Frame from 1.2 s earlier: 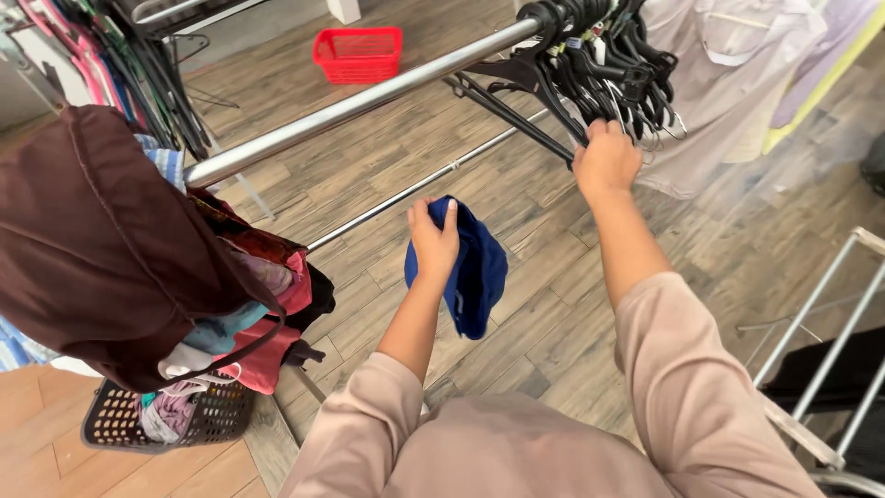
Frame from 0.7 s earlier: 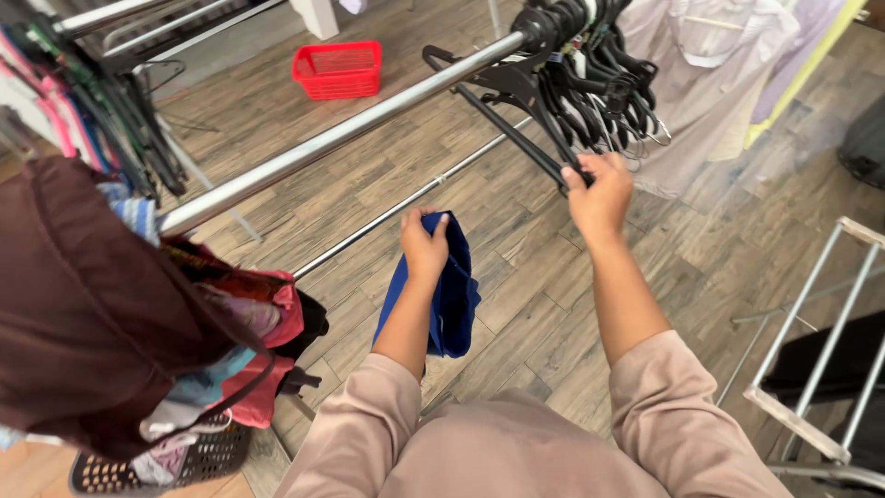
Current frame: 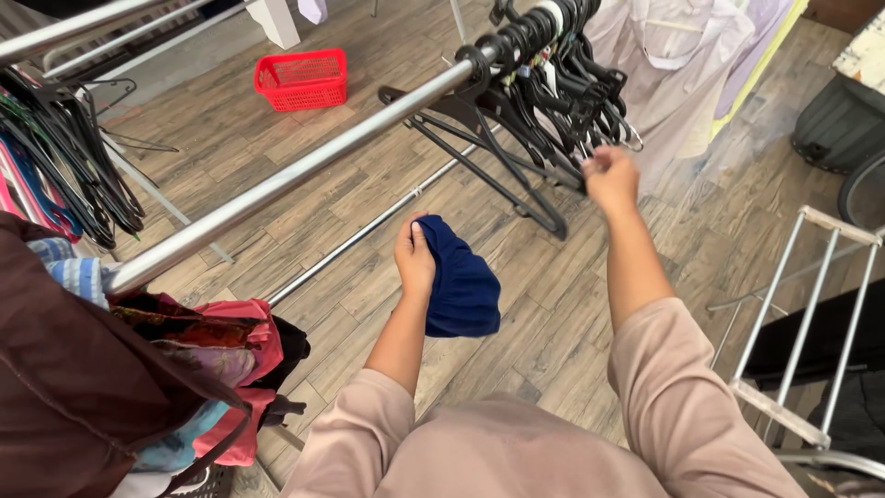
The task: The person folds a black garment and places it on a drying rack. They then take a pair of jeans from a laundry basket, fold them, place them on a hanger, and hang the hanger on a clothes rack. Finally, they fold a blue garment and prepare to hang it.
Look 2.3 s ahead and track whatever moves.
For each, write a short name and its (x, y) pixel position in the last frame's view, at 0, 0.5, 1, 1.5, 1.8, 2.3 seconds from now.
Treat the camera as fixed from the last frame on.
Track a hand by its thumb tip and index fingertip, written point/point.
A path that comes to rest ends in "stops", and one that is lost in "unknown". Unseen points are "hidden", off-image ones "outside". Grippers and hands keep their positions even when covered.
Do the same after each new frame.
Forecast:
blue garment: (456, 284) (459, 300) (479, 297) (541, 287) (548, 294) (512, 305)
thin white wire hanger: hidden (562, 134) (594, 170) (625, 195) (604, 206) (577, 198)
left hand: (414, 223)/(426, 210) (427, 223)/(437, 211) (464, 223)/(472, 213) (521, 223)/(528, 207) (538, 242)/(548, 227) (508, 243)/(518, 223)
right hand: (586, 164)/(593, 155) (578, 162)/(566, 161) (632, 201)/(619, 201) (663, 249)/(649, 255) (626, 274)/(618, 273) (604, 236)/(591, 235)

